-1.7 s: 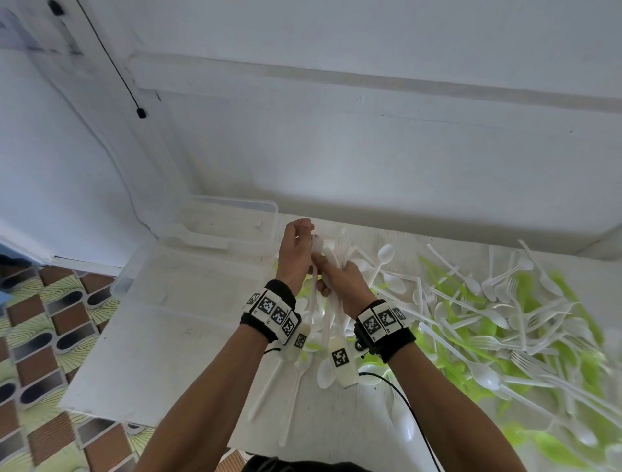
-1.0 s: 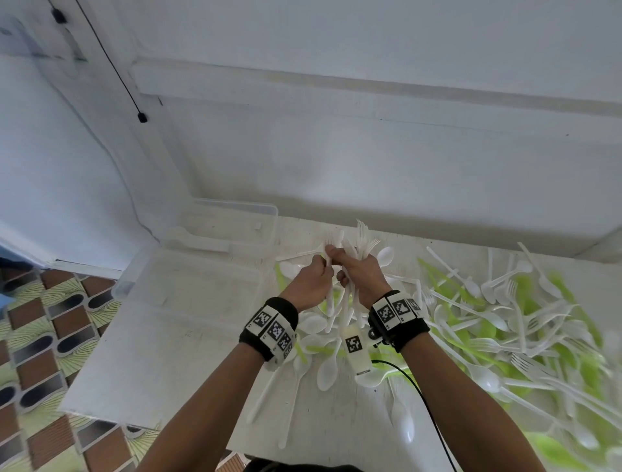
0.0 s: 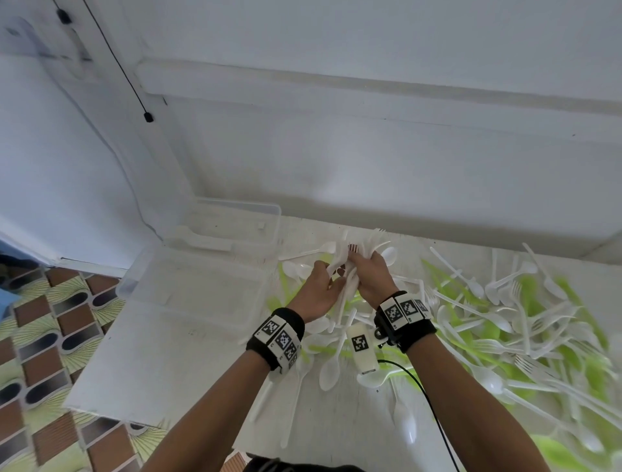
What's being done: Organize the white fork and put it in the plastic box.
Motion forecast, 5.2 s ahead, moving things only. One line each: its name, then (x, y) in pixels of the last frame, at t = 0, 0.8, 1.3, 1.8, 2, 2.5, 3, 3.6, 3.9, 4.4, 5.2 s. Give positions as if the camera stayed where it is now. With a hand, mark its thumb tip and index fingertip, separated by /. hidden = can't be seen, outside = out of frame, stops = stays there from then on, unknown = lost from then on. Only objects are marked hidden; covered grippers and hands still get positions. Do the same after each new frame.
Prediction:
bunch of white plastic forks: (354, 261) (354, 268) (355, 262) (349, 262) (349, 263) (352, 256) (349, 254) (358, 253) (362, 257) (384, 254) (344, 260)
left hand: (344, 274)/(334, 276) (329, 257)/(329, 273) (341, 265)/(336, 275) (349, 280)/(352, 282) (346, 276)/(347, 283) (337, 266)/(335, 279) (330, 258)/(327, 270) (353, 283)/(338, 286) (347, 281)/(345, 286) (330, 281)/(332, 288) (330, 264)/(335, 271)
right hand: (347, 254)/(348, 249) (341, 250)/(340, 251) (345, 243)/(344, 248) (352, 233)/(352, 255) (355, 239)/(344, 257) (354, 237)/(341, 255) (339, 241)/(334, 259) (354, 241)/(351, 243) (364, 237)/(353, 237) (394, 236)/(382, 232) (336, 249)/(335, 259)

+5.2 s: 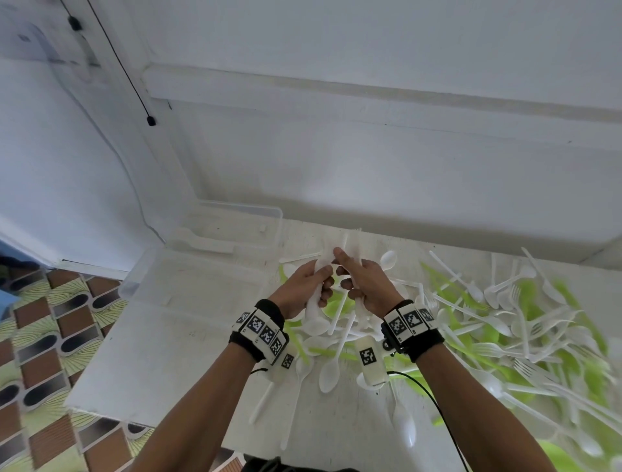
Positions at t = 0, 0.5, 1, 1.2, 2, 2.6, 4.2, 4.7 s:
bunch of white plastic forks: (345, 263) (342, 264) (336, 275) (335, 275) (332, 277) (331, 278) (327, 254) (310, 240)
left hand: (331, 266)/(335, 273) (326, 259)/(328, 264) (337, 267)/(336, 273) (336, 271)/(334, 277) (325, 262)/(330, 263) (333, 260)/(342, 257) (330, 274)/(322, 261) (311, 276)/(305, 254)
right hand: (336, 252)/(335, 262) (340, 257)/(338, 258) (343, 256)/(343, 269) (341, 265)/(338, 269) (339, 256)/(334, 261) (340, 257)/(338, 262) (323, 254)/(336, 247) (303, 244)/(315, 231)

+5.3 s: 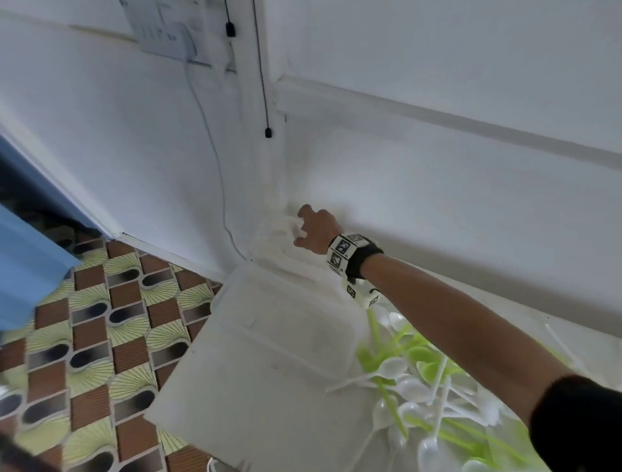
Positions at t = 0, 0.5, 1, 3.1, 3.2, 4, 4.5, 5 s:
bunch of white plastic forks: hidden hidden hidden hidden hidden (570, 424) (583, 398) (599, 398)

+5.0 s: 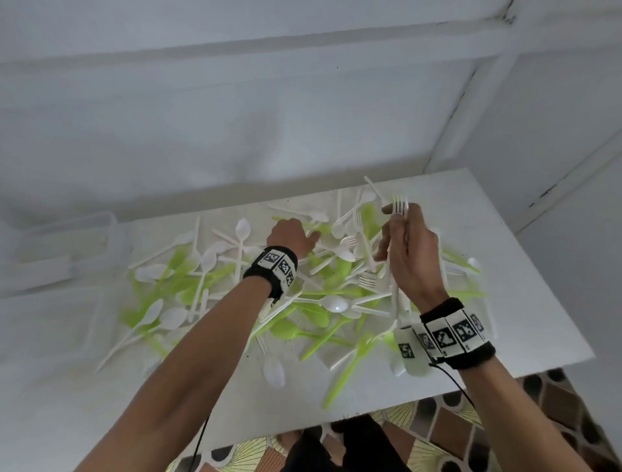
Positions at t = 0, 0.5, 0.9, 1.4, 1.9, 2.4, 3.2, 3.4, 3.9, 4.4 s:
bunch of white plastic forks: (398, 224) (392, 230) (374, 227) (368, 225) (363, 226) (416, 183) (371, 272) (369, 272) (376, 278) (405, 247)
bunch of white plastic forks: (313, 238) (329, 243) (313, 230) (325, 237) (319, 178) (344, 226) (337, 216) (344, 225) (342, 243) (353, 254)
left hand: (319, 232)/(298, 236) (328, 243)/(310, 245) (302, 236)/(299, 247) (328, 245)/(310, 241) (320, 185)/(311, 189) (353, 236)/(339, 234) (345, 218)/(328, 230) (353, 228)/(339, 243) (349, 251)/(341, 266) (360, 261)/(356, 274)
right hand: (401, 213)/(388, 213) (387, 228)/(385, 229) (367, 228)/(371, 222) (359, 229)/(372, 224) (359, 229)/(371, 230) (407, 190)/(405, 205) (373, 282)/(375, 272) (382, 278)/(380, 275) (378, 287)/(385, 275) (400, 257)/(403, 252)

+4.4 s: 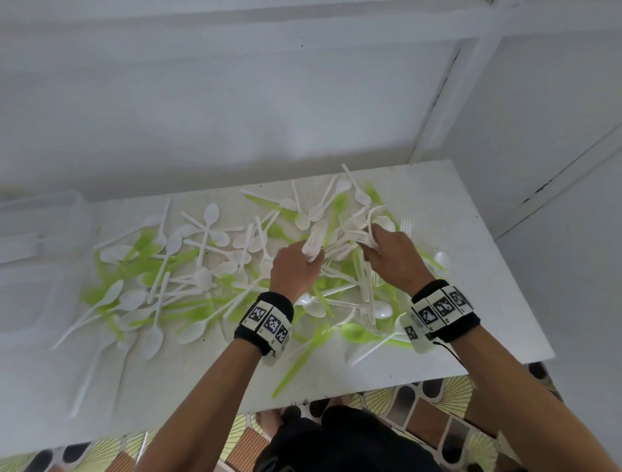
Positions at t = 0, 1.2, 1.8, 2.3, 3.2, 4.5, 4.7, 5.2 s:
bunch of white plastic forks: (367, 238) (393, 219) (388, 233) (369, 215) (385, 248) (371, 215) (360, 206) (352, 222)
bunch of white plastic forks: (314, 243) (311, 244) (316, 237) (334, 249) (330, 259) (309, 222) (288, 212) (307, 232)
left hand: (321, 251)/(316, 264) (300, 253)/(314, 253) (322, 240)/(333, 228) (343, 263)/(333, 275) (320, 271)/(307, 263) (310, 243)/(302, 248) (290, 231)/(287, 231) (300, 246)/(291, 242)
right hand: (361, 249)/(366, 243) (386, 227)/(377, 241) (362, 227)/(363, 238) (354, 223)/(364, 242) (379, 265)/(394, 270) (357, 225)/(367, 237) (360, 223)/(362, 228) (366, 228)/(365, 217)

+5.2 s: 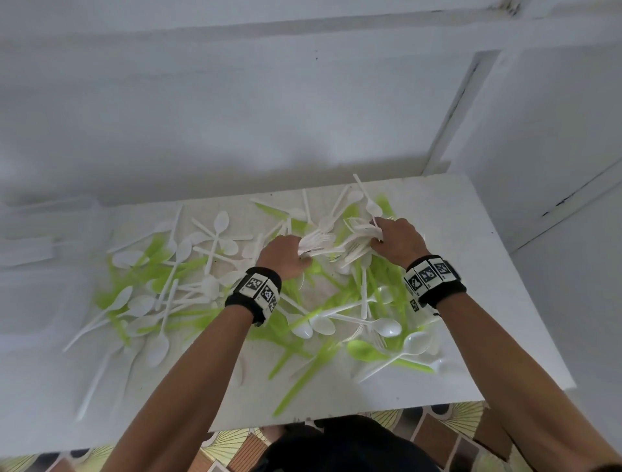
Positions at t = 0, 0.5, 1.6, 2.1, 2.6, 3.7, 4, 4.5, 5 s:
bunch of white plastic forks: (362, 235) (368, 230) (374, 220) (368, 217) (389, 180) (347, 247) (349, 248) (404, 179) (414, 204)
bunch of white plastic forks: (315, 243) (335, 234) (315, 241) (287, 225) (289, 207) (317, 195) (321, 205) (318, 196) (322, 184)
left hand: (308, 257)/(298, 252) (335, 249)/(323, 246) (309, 251)/(300, 246) (292, 246)/(303, 239) (317, 223)/(302, 226) (327, 217)/(304, 206) (327, 223)/(309, 220) (326, 213)/(321, 224) (341, 198)/(332, 204)
right hand: (375, 241)/(375, 230) (376, 235)/(375, 226) (372, 231)/(386, 231) (364, 233)/(383, 226) (376, 174)/(375, 191) (361, 248)/(360, 237) (357, 248)/(355, 240) (380, 180)/(387, 197) (398, 211)/(400, 213)

